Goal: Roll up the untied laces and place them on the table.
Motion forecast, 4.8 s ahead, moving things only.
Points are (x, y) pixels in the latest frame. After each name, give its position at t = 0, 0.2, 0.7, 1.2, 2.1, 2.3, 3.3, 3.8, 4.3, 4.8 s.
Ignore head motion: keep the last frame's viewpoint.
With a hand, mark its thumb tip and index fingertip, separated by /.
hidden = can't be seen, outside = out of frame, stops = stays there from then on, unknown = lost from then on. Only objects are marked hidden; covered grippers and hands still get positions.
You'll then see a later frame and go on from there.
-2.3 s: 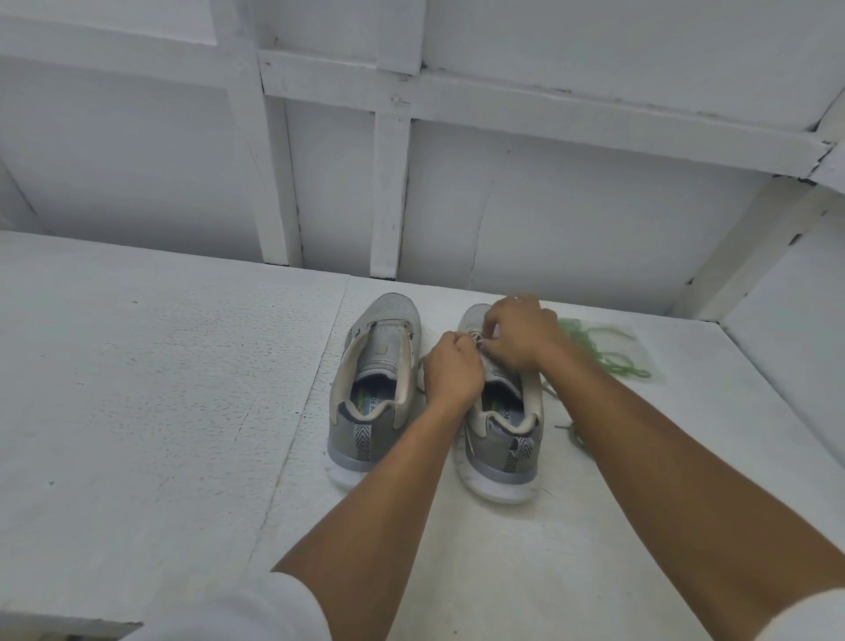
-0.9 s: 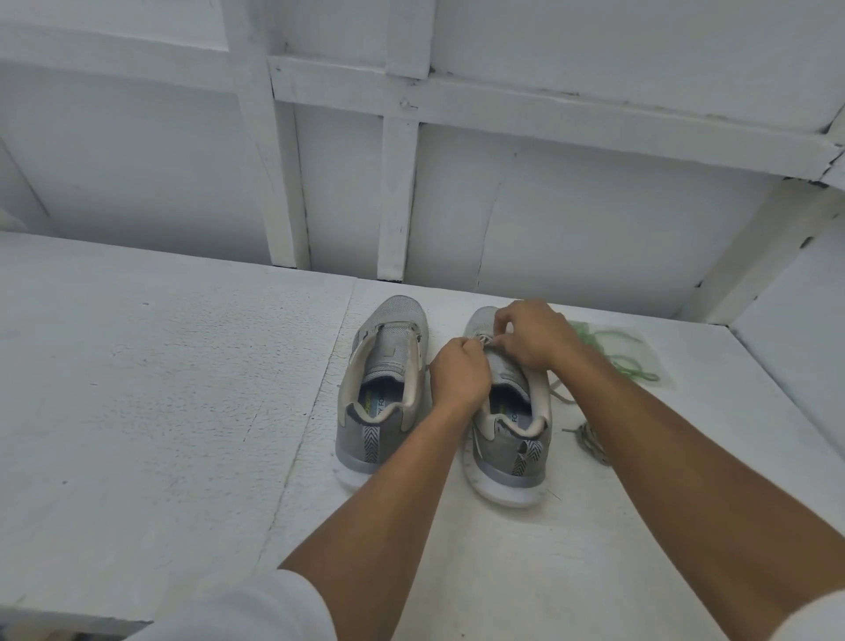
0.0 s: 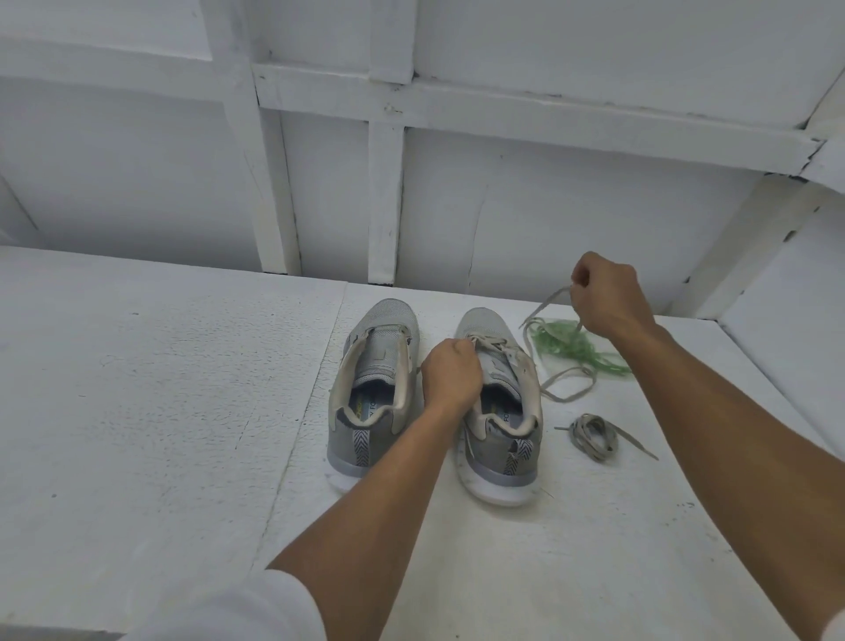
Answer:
grey flat shoelace: (539, 330) (557, 355) (519, 348) (495, 341) (499, 339) (523, 345) (477, 316) (478, 339) (496, 343) (482, 341)
left hand: (454, 343)/(467, 366) (466, 325)/(470, 343) (497, 328)/(489, 328) (452, 312)/(451, 317) (493, 321)/(482, 303) (503, 348)/(495, 343) (463, 289)/(451, 287) (444, 345)/(441, 336) (494, 330)/(473, 341) (468, 336)/(468, 343)
right hand: (583, 285)/(577, 282) (548, 315)/(557, 311) (524, 351)/(523, 367) (539, 359)/(548, 373) (539, 361)/(548, 377) (538, 360)/(547, 378) (537, 359)/(541, 378) (537, 356)/(532, 371) (519, 347)/(515, 358) (486, 341)/(482, 342)

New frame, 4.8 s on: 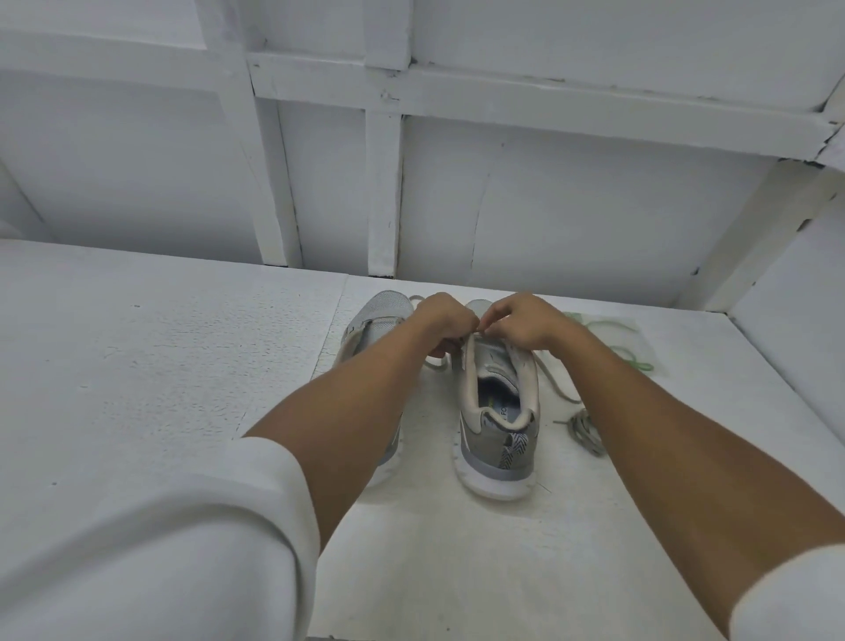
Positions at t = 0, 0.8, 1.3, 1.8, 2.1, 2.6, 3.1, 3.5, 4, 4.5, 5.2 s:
grey flat shoelace: (481, 333) (490, 326) (520, 318) (518, 316) (511, 341) (524, 323) (508, 333) (537, 311) (543, 342) (520, 348) (508, 336)
left hand: (466, 328)/(466, 336) (458, 336)/(462, 341) (458, 335)/(461, 340) (460, 335)/(462, 337) (460, 334)/(461, 338) (459, 332)/(460, 337) (462, 331)/(460, 337) (460, 332)/(461, 338) (460, 331)/(461, 337) (482, 321)/(482, 327) (475, 312)/(468, 319)
right hand: (484, 333)/(480, 334) (485, 330)/(496, 307) (549, 292)/(551, 282) (538, 293)/(535, 295) (483, 327)/(494, 306) (546, 296)/(551, 275) (512, 316)/(511, 317) (575, 282)/(567, 286) (573, 326)/(569, 321) (503, 338)/(520, 354) (525, 355)/(518, 356)

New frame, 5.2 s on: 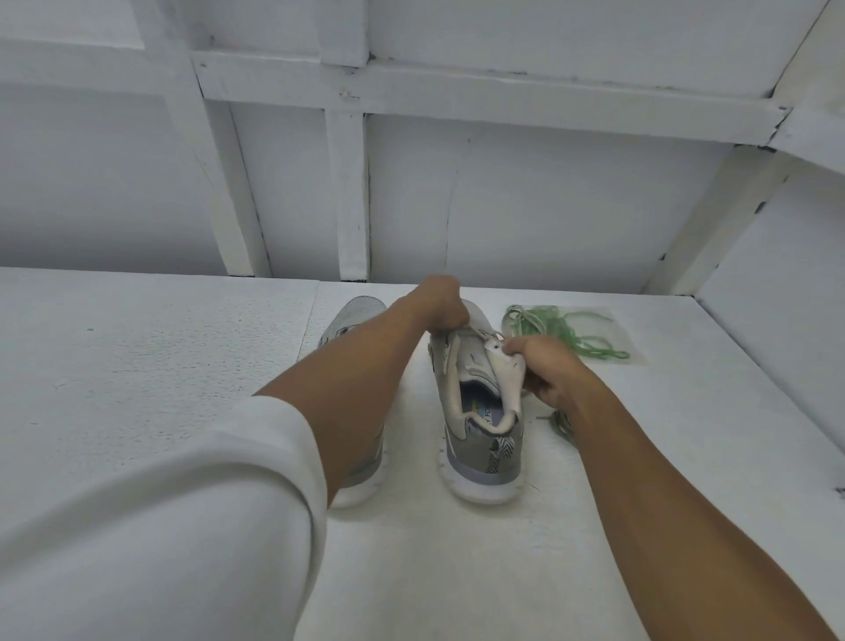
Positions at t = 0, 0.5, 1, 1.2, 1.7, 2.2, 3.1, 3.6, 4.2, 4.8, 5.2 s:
grey flat shoelace: (486, 334) (501, 331) (475, 327) (496, 335) (468, 326) (471, 321) (490, 329) (490, 334) (498, 336) (485, 336) (447, 304)
left hand: (452, 313)/(445, 320) (484, 339)/(473, 329) (468, 312)/(465, 299) (474, 325)/(473, 317) (462, 300)/(459, 278) (452, 290)/(443, 283) (475, 330)/(469, 331) (476, 335)/(467, 333) (477, 333)/(468, 333) (476, 335)/(474, 334) (429, 283)/(422, 290)
right hand: (505, 353)/(497, 354) (503, 351)/(498, 354) (503, 353)/(497, 354) (502, 352)/(497, 354) (503, 353)/(497, 354) (504, 352)/(497, 353) (498, 342)/(496, 348) (494, 330)/(499, 342) (491, 321)/(502, 331) (504, 352)/(502, 353) (502, 353)/(499, 352)

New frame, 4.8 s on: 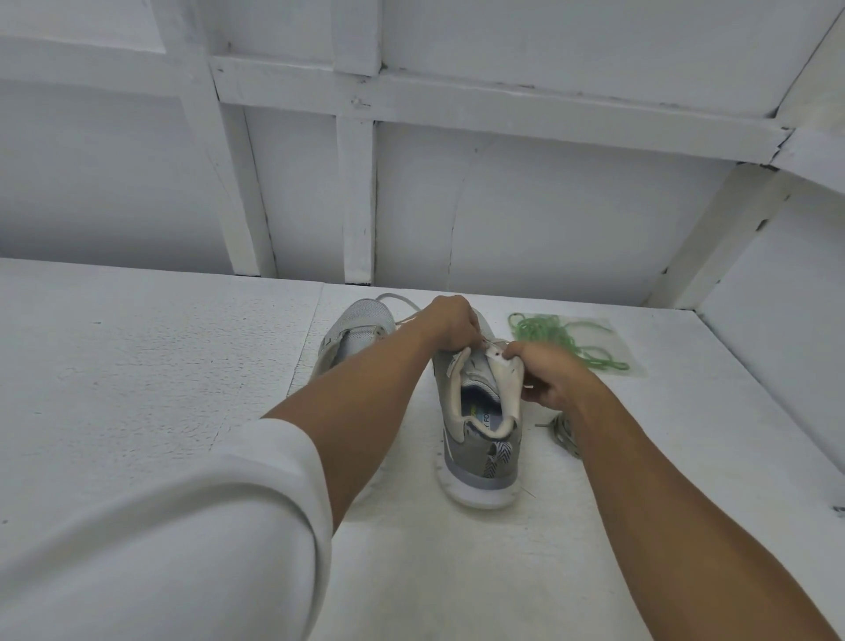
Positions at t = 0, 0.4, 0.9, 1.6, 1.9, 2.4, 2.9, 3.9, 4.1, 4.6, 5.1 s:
grey flat shoelace: (486, 342) (450, 310) (455, 336) (494, 340) (513, 326) (515, 327) (508, 337) (514, 349) (499, 342) (505, 336) (523, 326)
left hand: (477, 341)/(475, 340) (432, 288)/(425, 295) (434, 325)/(422, 332) (448, 338)/(445, 343) (447, 337)/(444, 342) (448, 338)/(445, 343) stops
right hand: (504, 359)/(503, 360) (502, 360)/(499, 358) (500, 342)/(501, 346) (505, 334)/(497, 336) (557, 299)/(544, 294) (550, 298)/(541, 293) (520, 317)/(514, 318) (517, 318)/(509, 293) (493, 336)/(494, 335) (498, 335)/(494, 322) (561, 300)/(550, 305)

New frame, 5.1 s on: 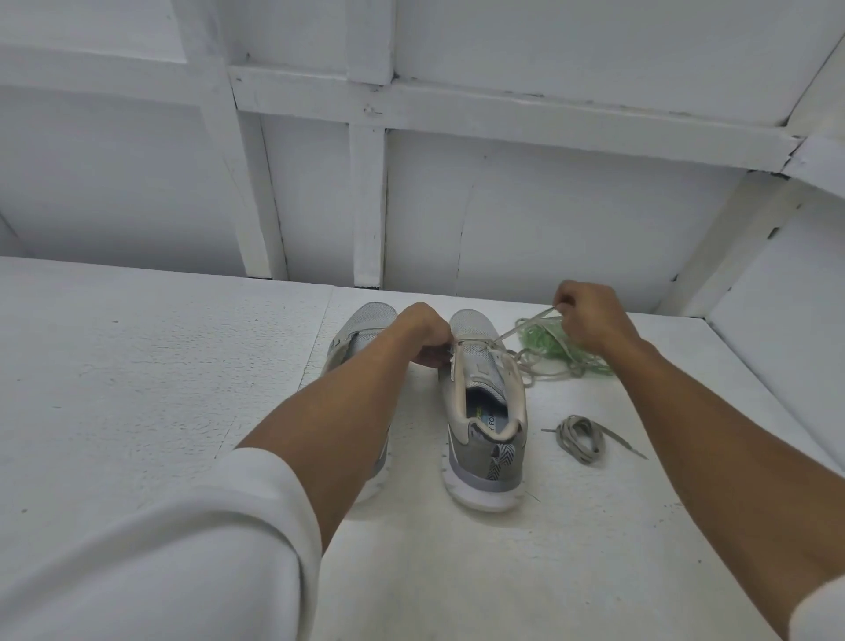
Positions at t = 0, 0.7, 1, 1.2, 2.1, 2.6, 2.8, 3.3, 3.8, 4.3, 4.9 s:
grey flat shoelace: (531, 330) (554, 309) (519, 308) (523, 308) (527, 302) (531, 287) (537, 288) (494, 363) (487, 357) (502, 344) (504, 352)
left hand: (449, 341)/(449, 352) (547, 260)/(550, 293) (527, 217)/(536, 249) (526, 307)/(518, 311) (495, 318)/(491, 370) (477, 303)/(467, 344) (474, 293)/(472, 340) (465, 334)/(481, 363) (504, 295)/(496, 353) (513, 287)/(508, 352) (532, 277)/(529, 382)
right hand: (569, 305)/(558, 311) (570, 241)/(561, 242) (528, 301)/(517, 300) (528, 288)/(520, 290) (568, 276)/(550, 284) (591, 268)/(572, 272) (600, 281)/(582, 284) (521, 370)/(515, 394) (499, 368)/(494, 396) (518, 341)/(524, 369) (544, 291)/(537, 313)

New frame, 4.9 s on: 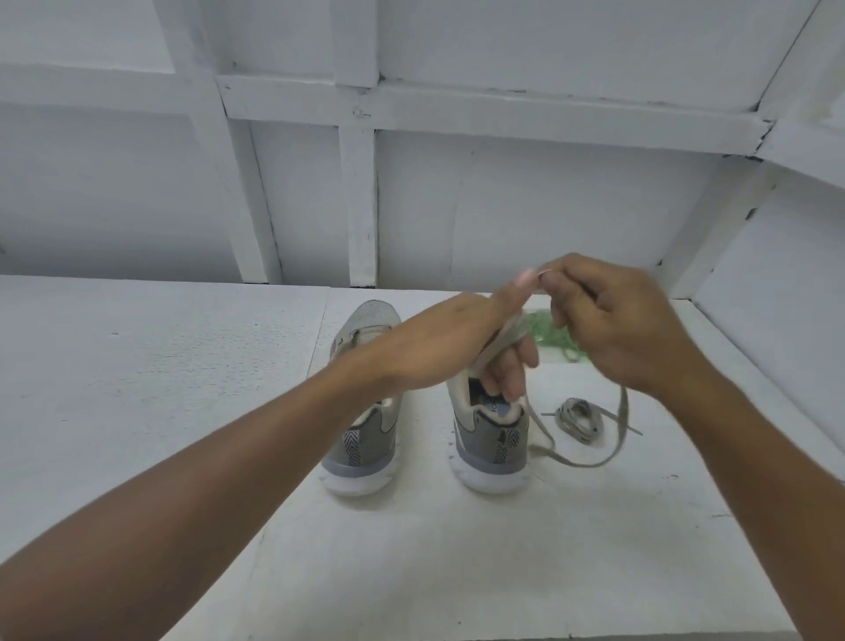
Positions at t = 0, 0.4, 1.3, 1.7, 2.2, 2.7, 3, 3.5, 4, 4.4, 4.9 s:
grey flat shoelace: (506, 337) (512, 344) (486, 311) (537, 349) (509, 368) (525, 374) (520, 373) (593, 405) (584, 402) (590, 416) (808, 529)
coiled grey shoelace: (580, 419) (580, 419) (580, 419) (580, 419) (580, 419) (580, 419) (580, 419) (580, 419) (593, 431) (607, 438) outside
left hand: (529, 264)/(531, 363) (539, 292)/(521, 370) (499, 253)/(524, 279) (535, 297)/(546, 387) (530, 305)/(524, 398) (541, 320)/(518, 378) (532, 297)/(520, 326) (554, 309)/(550, 309) (561, 320)/(559, 315) (607, 350)/(607, 333) (737, 468)/(752, 421)
right hand: (540, 277)/(534, 299) (549, 300)/(546, 323) (513, 367)/(502, 388) (528, 358)/(524, 363) (526, 365)/(532, 357) (527, 364)/(517, 359) (538, 363)/(539, 372) (603, 393)/(600, 399) (545, 406)/(579, 374) (594, 425)/(583, 426) (783, 538)/(776, 531)

